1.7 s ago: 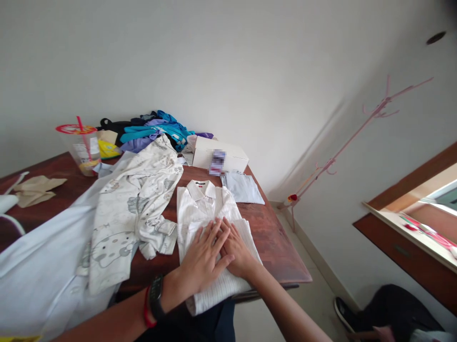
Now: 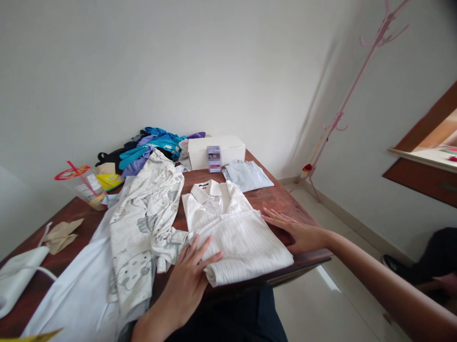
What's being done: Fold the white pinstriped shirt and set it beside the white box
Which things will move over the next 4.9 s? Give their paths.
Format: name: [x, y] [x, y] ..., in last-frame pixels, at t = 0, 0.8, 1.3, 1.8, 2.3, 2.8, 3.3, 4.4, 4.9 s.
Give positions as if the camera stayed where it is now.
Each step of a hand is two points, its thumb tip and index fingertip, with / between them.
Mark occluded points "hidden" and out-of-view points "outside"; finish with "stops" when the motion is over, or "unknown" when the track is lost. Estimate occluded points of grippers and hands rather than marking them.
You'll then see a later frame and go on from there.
white pinstriped shirt: [230, 234] [226, 232] [220, 225] [221, 231] [219, 247] [220, 247] [221, 252] stops
left hand: [209, 267]/[223, 253] [204, 269]/[207, 252] [196, 230]/[185, 214] [196, 234]/[193, 213] [194, 249]/[198, 241] [191, 256]/[197, 249] [228, 235]/[225, 213] [229, 252]/[217, 225] [222, 295]/[214, 239]
right hand: [281, 251]/[261, 217] [263, 233]/[267, 246] [252, 212]/[259, 224] [250, 214]/[256, 221] [253, 217]/[259, 228] [251, 221]/[253, 226] [223, 234]/[215, 215] [211, 227]/[210, 211] [210, 233]/[210, 212]

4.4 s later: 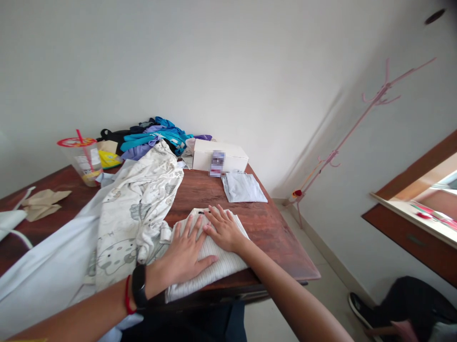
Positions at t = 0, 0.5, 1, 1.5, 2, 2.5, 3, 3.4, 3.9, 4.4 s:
white pinstriped shirt: [210, 255] [210, 255] [210, 248] [216, 249] [221, 249] [253, 177] [243, 188] [249, 171] [245, 186] [246, 184]
left hand: [216, 256]/[209, 227] [202, 298]/[204, 240] [162, 293]/[201, 261] [176, 287]/[196, 262] [179, 292]/[212, 278] [235, 199]/[247, 188] [226, 204]/[237, 195] [226, 184]/[240, 180] [228, 197]/[239, 194] [219, 205]/[226, 205]
right hand: [203, 228]/[204, 211] [202, 233]/[204, 213] [228, 233]/[231, 217] [246, 242]/[242, 246] [254, 230]/[242, 231] [269, 179]/[266, 176] [259, 190]/[259, 190] [267, 172]/[269, 171] [261, 187]/[263, 188] [223, 186]/[221, 188]

